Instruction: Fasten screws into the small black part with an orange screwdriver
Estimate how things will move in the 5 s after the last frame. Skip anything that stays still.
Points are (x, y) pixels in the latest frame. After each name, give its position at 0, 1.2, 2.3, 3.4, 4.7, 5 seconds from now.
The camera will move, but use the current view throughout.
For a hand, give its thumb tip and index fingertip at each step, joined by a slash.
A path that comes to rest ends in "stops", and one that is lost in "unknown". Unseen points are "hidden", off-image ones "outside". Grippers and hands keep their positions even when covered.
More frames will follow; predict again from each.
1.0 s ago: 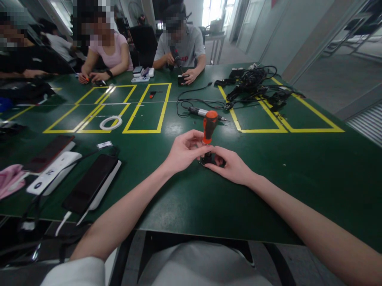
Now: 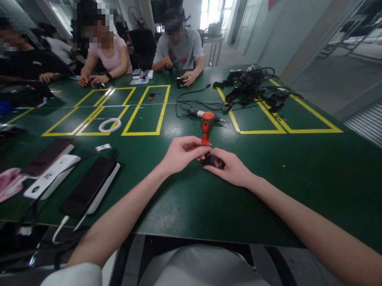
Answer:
orange and grey screwdriver: (207, 130) (209, 130) (202, 130) (200, 130) (196, 127) (195, 128)
left hand: (214, 149)/(209, 147) (215, 150)/(201, 147) (215, 151)/(202, 146) (212, 146)/(201, 137) (216, 138)/(198, 134) (214, 134)/(208, 117)

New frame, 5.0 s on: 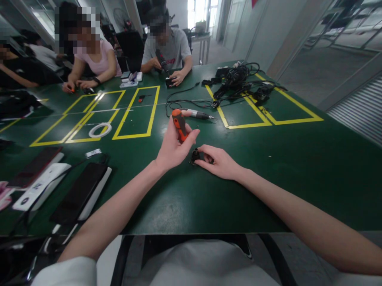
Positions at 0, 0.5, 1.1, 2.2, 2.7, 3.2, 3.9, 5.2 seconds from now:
orange and grey screwdriver: (181, 127) (182, 126) (190, 126) (189, 124) (181, 134) (179, 131) (185, 133) (192, 139)
left hand: (200, 132)/(193, 115) (197, 127)/(171, 96) (203, 139)/(189, 101) (194, 133)/(208, 117) (185, 114)/(188, 126) (201, 125)/(185, 122) (188, 131)/(203, 118) (197, 134)/(217, 124)

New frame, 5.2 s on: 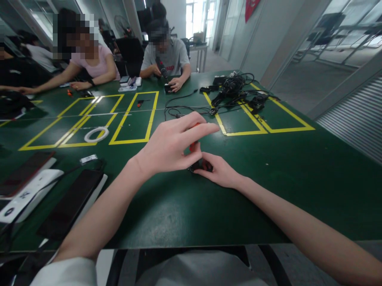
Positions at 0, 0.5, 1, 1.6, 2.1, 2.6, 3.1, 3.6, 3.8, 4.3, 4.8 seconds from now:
orange and grey screwdriver: (193, 147) (194, 140) (194, 144) (193, 144) (195, 131) (197, 143) (196, 142) (197, 143) (197, 143) (195, 137) (194, 141)
left hand: (197, 143)/(217, 133) (197, 141)/(217, 130) (198, 143)/(214, 133) (197, 144)/(219, 130) (198, 141)/(217, 129) (198, 144)/(221, 128) (199, 144)/(220, 128) (199, 144)/(224, 128) (199, 143)/(222, 127) (197, 142)/(230, 118) (197, 143)/(229, 118)

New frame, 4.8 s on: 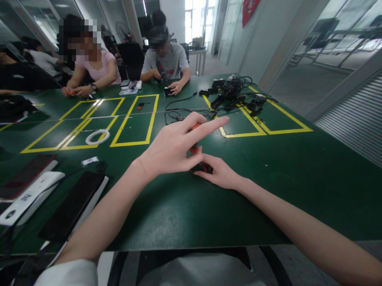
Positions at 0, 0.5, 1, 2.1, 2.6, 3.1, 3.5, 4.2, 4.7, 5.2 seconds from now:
orange and grey screwdriver: (194, 143) (194, 144) (194, 133) hidden hidden hidden hidden hidden hidden hidden
small black part: (202, 168) (201, 168) (202, 167) (201, 166) (202, 167) (206, 171) (206, 170) (209, 171) (212, 171) (208, 172)
left hand: (197, 145)/(228, 120) (197, 144)/(224, 122) (197, 143)/(225, 123) (202, 136)/(204, 129) (210, 136)/(219, 135) (206, 146)/(214, 146) (206, 145)/(216, 146) (218, 146)/(226, 147) (206, 144)/(223, 141) (198, 144)/(222, 134)

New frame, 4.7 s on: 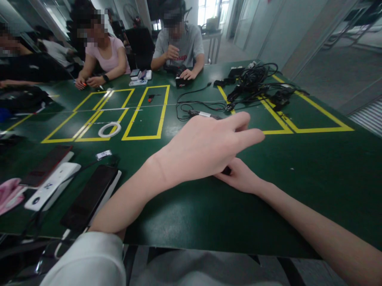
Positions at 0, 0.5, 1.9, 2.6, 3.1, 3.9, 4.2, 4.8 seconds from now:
small black part: (226, 170) (223, 171) (219, 170) (214, 167) (220, 169) (221, 172) (215, 170) (215, 167)
left hand: (228, 143)/(248, 141) (219, 143)/(248, 132) (220, 140)/(235, 137) (218, 137)/(234, 127) (222, 143)/(241, 139) (222, 142)/(241, 134) (222, 142)/(239, 133) (219, 140)/(243, 129)

